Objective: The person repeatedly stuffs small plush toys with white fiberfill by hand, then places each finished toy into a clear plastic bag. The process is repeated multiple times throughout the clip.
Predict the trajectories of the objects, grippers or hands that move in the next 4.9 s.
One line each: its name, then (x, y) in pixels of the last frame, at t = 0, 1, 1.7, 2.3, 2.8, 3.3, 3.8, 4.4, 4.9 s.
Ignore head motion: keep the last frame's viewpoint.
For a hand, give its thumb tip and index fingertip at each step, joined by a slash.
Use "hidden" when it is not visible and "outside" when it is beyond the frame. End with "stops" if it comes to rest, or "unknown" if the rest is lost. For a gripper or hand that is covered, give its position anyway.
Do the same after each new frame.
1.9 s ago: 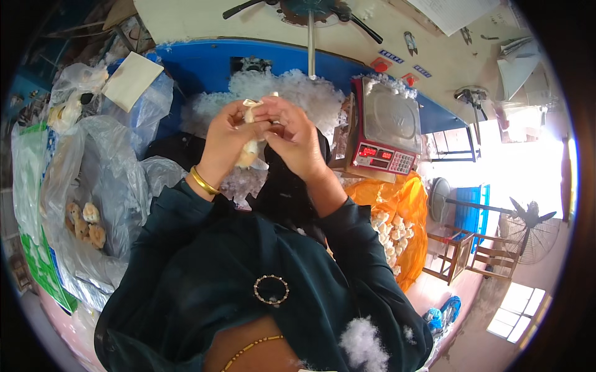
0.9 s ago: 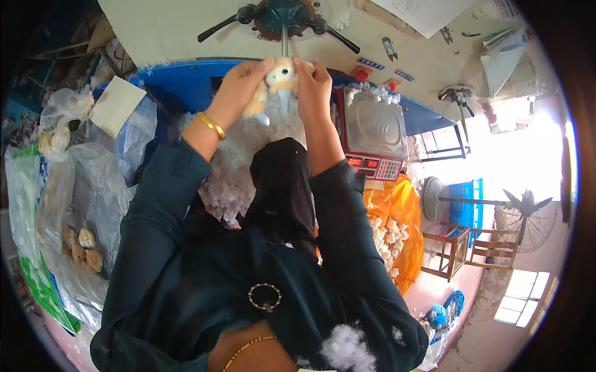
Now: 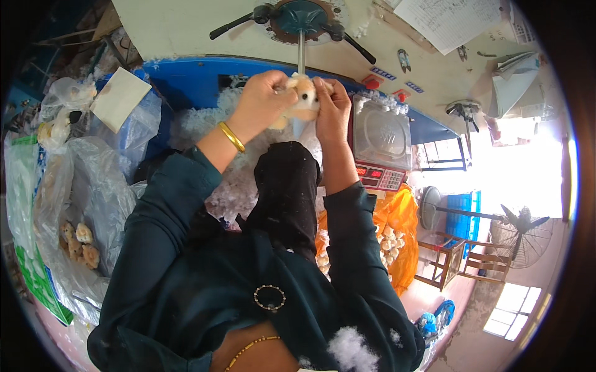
small cream plush toy with blue tip: (278, 122) (267, 129) (264, 145) (278, 138) (285, 147) (298, 81) (296, 81) (290, 99) (289, 107)
left hand: (292, 93)/(287, 92) (280, 103)/(276, 95) (270, 98)/(283, 122) (275, 143)/(276, 128) (277, 145)/(287, 136) (289, 81)/(281, 85) (284, 72)/(280, 82) (280, 81)/(275, 90) (276, 86)/(275, 92)
right hand: (317, 79)/(315, 85) (313, 95)/(317, 99) (355, 200)/(361, 194) (286, 139)/(278, 137) (299, 134)/(297, 135) (310, 71)/(309, 80) (309, 66)/(309, 73) (309, 92)/(312, 99) (310, 97)/(315, 102)

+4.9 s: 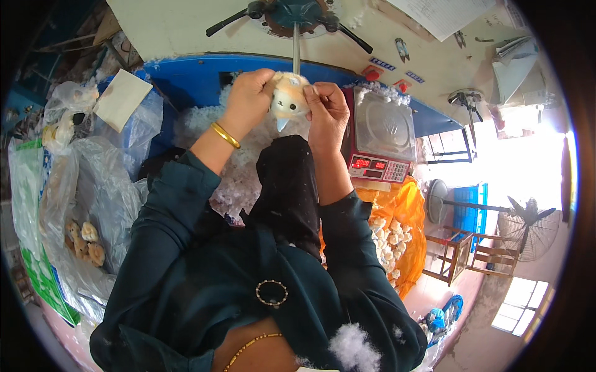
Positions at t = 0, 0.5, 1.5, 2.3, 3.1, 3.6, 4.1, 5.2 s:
small cream plush toy with blue tip: hidden hidden (78, 235) (161, 166) (256, 137) (272, 141) (294, 103) (296, 57)
small cream plush toy with blue tip: hidden hidden (92, 226) hidden (220, 174) hidden hidden (274, 85)
left hand: (275, 78)/(274, 85) (276, 71)/(271, 79) (95, 225)/(79, 233) (156, 172)/(152, 154) (230, 124)/(239, 136) (261, 133)/(257, 135) (284, 92)/(272, 96) (286, 45)/(283, 54)
right hand: (309, 88)/(313, 93) (305, 80)/(313, 87) (378, 211)/(380, 212) (186, 171)/(185, 151) (277, 148)/(272, 138) (281, 133)/(285, 135) (305, 93)/(306, 103) (307, 43)/(306, 52)

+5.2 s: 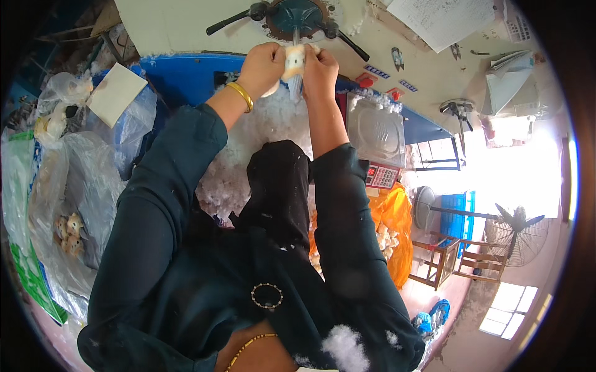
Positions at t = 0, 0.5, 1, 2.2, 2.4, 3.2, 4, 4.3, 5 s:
small cream plush toy with blue tip: (294, 63) (296, 67) (298, 98) (296, 112) (332, 171) hidden hidden hidden hidden
small cream plush toy with blue tip: (270, 89) (269, 96) hidden hidden (249, 142) (272, 139) (295, 65) (292, 79) (290, 105)
left hand: (285, 51)/(281, 60) (289, 60)/(278, 67) (286, 87)/(276, 94) (282, 111)/(276, 111) (259, 91)/(274, 105) (270, 146)/(273, 131) (291, 53)/(291, 60) (290, 65)/(279, 75) (287, 86)/(284, 95)
right hand: (306, 49)/(304, 58) (310, 57)/(308, 67) (316, 81)/(312, 87) (314, 107)/(320, 108) (341, 171)/(346, 168) (272, 150)/(274, 132) (307, 52)/(305, 61) (305, 63)/(303, 73) (309, 85)/(312, 89)

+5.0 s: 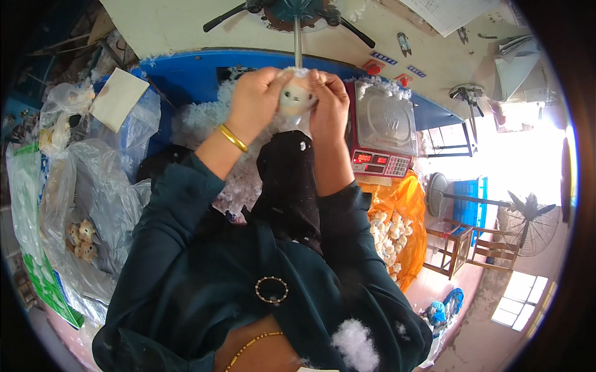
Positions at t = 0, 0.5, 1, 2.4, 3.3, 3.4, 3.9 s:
small cream plush toy with blue tip: (295, 95) (292, 96) (323, 108) hidden hidden hidden hidden
small cream plush toy with blue tip: hidden hidden hidden (130, 172) (290, 74) (294, 51) (297, 91)
small cream plush toy with blue tip: hidden hidden hidden hidden (271, 96) (276, 71) hidden
left hand: (291, 75)/(288, 85) (284, 72)/(281, 80) (305, 97)/(304, 95) (136, 185)/(130, 170) (278, 75)/(277, 75) (278, 47)/(278, 49) (282, 86)/(279, 82)
right hand: (314, 73)/(316, 78) (306, 80)/(313, 86) (341, 90)/(340, 90) (204, 177)/(195, 142) (305, 64)/(303, 73) (305, 33)/(305, 44) (310, 77)/(312, 82)

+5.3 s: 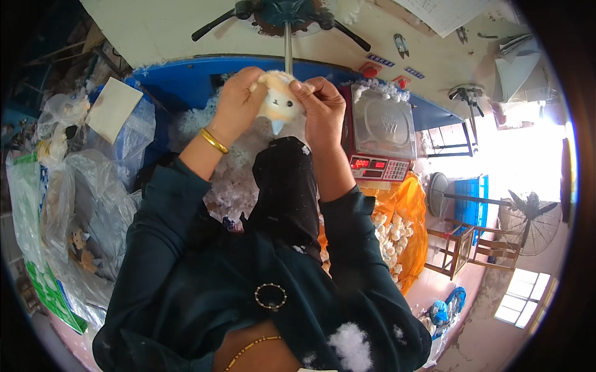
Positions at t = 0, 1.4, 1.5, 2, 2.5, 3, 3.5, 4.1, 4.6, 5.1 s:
small cream plush toy with blue tip: (280, 99) (318, 150) hidden hidden hidden hidden hidden hidden hidden hidden
small cream plush toy with blue tip: hidden (242, 132) (239, 145) (292, 154) (276, 155) (263, 161) (266, 150) (284, 111) (285, 73) (286, 100)
left hand: (266, 88)/(263, 85) (256, 122)/(256, 116) (254, 130)/(257, 119) (290, 143)/(290, 127) (265, 152)/(274, 132) (256, 148)/(259, 131) (257, 151)/(260, 132) (272, 103)/(274, 102) (276, 58)/(271, 70) (277, 86)/(269, 97)
right hand: (294, 84)/(304, 93) (317, 144)/(332, 148) (348, 184)/(358, 187) (298, 156)/(297, 150) (306, 151)/(314, 148) (274, 166)/(276, 158) (279, 153)/(286, 144) (296, 100)/(298, 106) (298, 55)/(298, 64) (299, 85)/(306, 90)

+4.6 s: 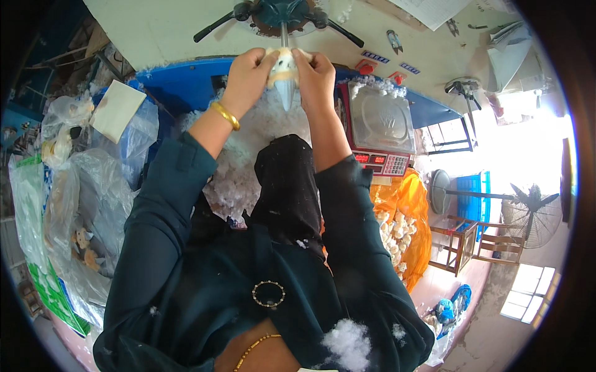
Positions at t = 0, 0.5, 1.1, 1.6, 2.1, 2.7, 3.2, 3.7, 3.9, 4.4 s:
small cream plush toy with blue tip: (283, 70) (285, 95) (285, 105) (309, 104) hidden hidden hidden hidden hidden hidden
small cream plush toy with blue tip: hidden hidden hidden hidden (86, 235) (105, 216) (238, 150) (284, 66) (283, 56) (293, 93)
small cream plush toy with blue tip: hidden hidden hidden hidden hidden hidden (205, 164) (260, 61) (262, 53) (268, 88)
left hand: (274, 56)/(270, 68) (275, 82)/(268, 93) (273, 92)/(271, 96) (290, 108)/(282, 109) (95, 232)/(85, 249) (111, 225)/(104, 225) (222, 157)/(213, 142) (272, 55)/(274, 61) (274, 48)/(275, 54) (279, 87)/(273, 88)
right hand: (294, 52)/(295, 62) (296, 80)/(303, 85) (296, 90)/(304, 94) (333, 95)/(329, 93) (408, 197)/(414, 200) (307, 165)/(307, 162) (240, 136)/(244, 135) (294, 47)/(296, 56) (291, 40)/(295, 51) (306, 72)/(315, 84)

